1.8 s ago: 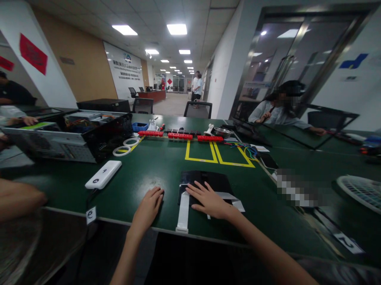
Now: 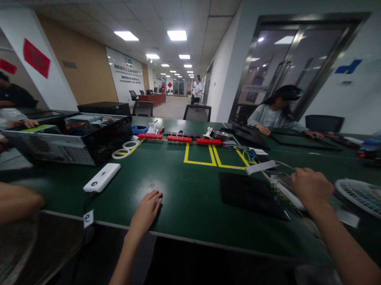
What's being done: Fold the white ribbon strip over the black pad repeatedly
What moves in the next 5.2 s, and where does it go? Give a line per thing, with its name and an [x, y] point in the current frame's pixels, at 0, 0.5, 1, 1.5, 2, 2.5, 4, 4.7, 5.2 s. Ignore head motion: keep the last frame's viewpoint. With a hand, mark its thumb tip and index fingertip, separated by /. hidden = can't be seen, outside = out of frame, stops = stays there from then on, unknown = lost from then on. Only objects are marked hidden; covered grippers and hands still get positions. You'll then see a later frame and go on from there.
black rectangular pad: [250, 194] [250, 194] [249, 193] [227, 197] [201, 204] [200, 201] [200, 201] [200, 201] [203, 195]
white ribbon strip: [280, 165] [283, 178] [283, 182] [283, 182] [283, 182] [283, 182] [196, 210] [196, 207] [199, 201]
left hand: [160, 199]/[163, 194] [160, 199]/[164, 194] [160, 199]/[163, 194] [161, 200]/[163, 194] [169, 212]/[171, 196] [171, 218]/[172, 199] [162, 202]/[170, 199] [184, 222]/[190, 211] [190, 214]/[195, 206]
right hand: [294, 172]/[290, 174] [277, 179]/[278, 180] [242, 198]/[243, 185] [220, 203]/[224, 188] [193, 210]/[198, 193] [246, 190]/[250, 177] [220, 214]/[207, 208] [210, 215]/[200, 207] [212, 216]/[203, 201]

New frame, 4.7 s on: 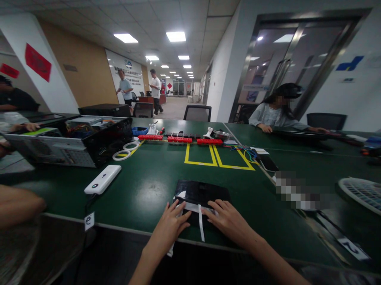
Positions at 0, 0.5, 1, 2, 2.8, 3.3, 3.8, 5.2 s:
black rectangular pad: [202, 200] [204, 196] [204, 195] [204, 195] [204, 195] [204, 195] [206, 195] [256, 197]
white ribbon strip: [197, 208] [200, 203] [201, 200] [201, 200] [201, 200] [200, 201] [202, 201] [258, 203]
left hand: [185, 224]/[191, 213] [191, 216]/[196, 207] [193, 214]/[196, 201] [208, 225]/[208, 205] [166, 206]/[169, 200] stops
right hand: [211, 216]/[201, 208] [213, 218]/[204, 203] [215, 215]/[204, 200] [214, 214]/[204, 201] [227, 222]/[216, 210] [199, 209]/[197, 194] [187, 217]/[181, 196] [246, 213]/[235, 193]

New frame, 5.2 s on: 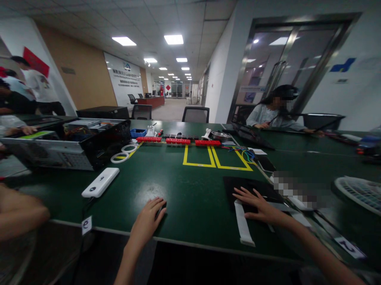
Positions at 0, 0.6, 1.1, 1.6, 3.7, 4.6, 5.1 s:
black rectangular pad: [254, 198] [197, 197] stops
white ribbon strip: [256, 203] [254, 202] [254, 202] [281, 178] [279, 186] [199, 199] [197, 202]
left hand: [164, 209]/[167, 202] [164, 209]/[167, 202] [165, 209]/[167, 202] [165, 209]/[167, 202] [178, 221]/[178, 204] [166, 209]/[174, 201] [183, 217]/[190, 208]
right hand: [243, 214]/[233, 194] [286, 218]/[268, 203] [291, 214]/[279, 208] [310, 202]/[317, 212] [288, 203]/[282, 205] [219, 202]/[203, 196] [212, 206]/[200, 202]

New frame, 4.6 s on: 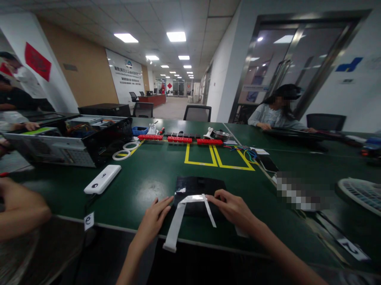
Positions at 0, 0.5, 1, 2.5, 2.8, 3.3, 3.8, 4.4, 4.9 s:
black rectangular pad: [201, 196] [201, 196] [201, 196] [202, 196] [221, 194] [257, 194] stops
white ribbon strip: [201, 198] [200, 201] [199, 202] [199, 203] [216, 199] [255, 198] [254, 196] [284, 181] [286, 183]
left hand: [168, 207]/[176, 199] [186, 216]/[192, 206] [204, 228]/[206, 208] [168, 205]/[173, 198] stops
right hand: [221, 201]/[206, 195] [214, 205]/[202, 201] [216, 210]/[200, 202] [193, 220]/[184, 202] [216, 212]/[207, 195] [256, 206]/[247, 194] [290, 209]/[282, 206] [313, 200]/[318, 205] [249, 198]/[247, 185]

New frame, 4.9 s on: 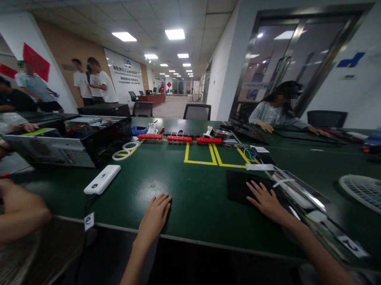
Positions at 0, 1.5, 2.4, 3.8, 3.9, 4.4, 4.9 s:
black rectangular pad: [257, 192] [201, 198] stops
white ribbon strip: [284, 180] [284, 180] [281, 173] [196, 204] stops
right hand: [248, 196]/[247, 183] [228, 191]/[226, 175] [310, 190]/[304, 187] [217, 211]/[209, 207] [216, 212]/[208, 208] [219, 213]/[207, 208] [222, 214]/[207, 208]

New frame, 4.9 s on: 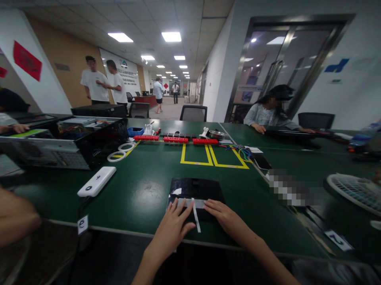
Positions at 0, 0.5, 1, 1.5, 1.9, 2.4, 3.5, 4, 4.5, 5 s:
black rectangular pad: [196, 198] [195, 199] [206, 192] [247, 185] [248, 184] [248, 184] [217, 185] [201, 198] [193, 201] [193, 200]
white ribbon strip: [192, 203] [190, 203] [204, 196] [245, 187] [250, 192] [301, 166] [279, 189] stops
left hand: [192, 223]/[194, 203] [159, 203]/[163, 197] [160, 204]/[163, 198] [160, 204]/[164, 198] [161, 204]/[163, 198] [161, 204]/[163, 198] [161, 204]/[164, 198] [165, 208]/[166, 197] [170, 220]/[171, 202] [171, 218]/[171, 201]
right hand: [216, 213]/[202, 208] [187, 218]/[175, 208] [200, 210]/[188, 197] [240, 194]/[232, 184] [241, 194]/[234, 188] [305, 170]/[306, 164] [215, 189]/[214, 177] [195, 205]/[196, 188] [193, 203]/[193, 190] [286, 206]/[282, 201]

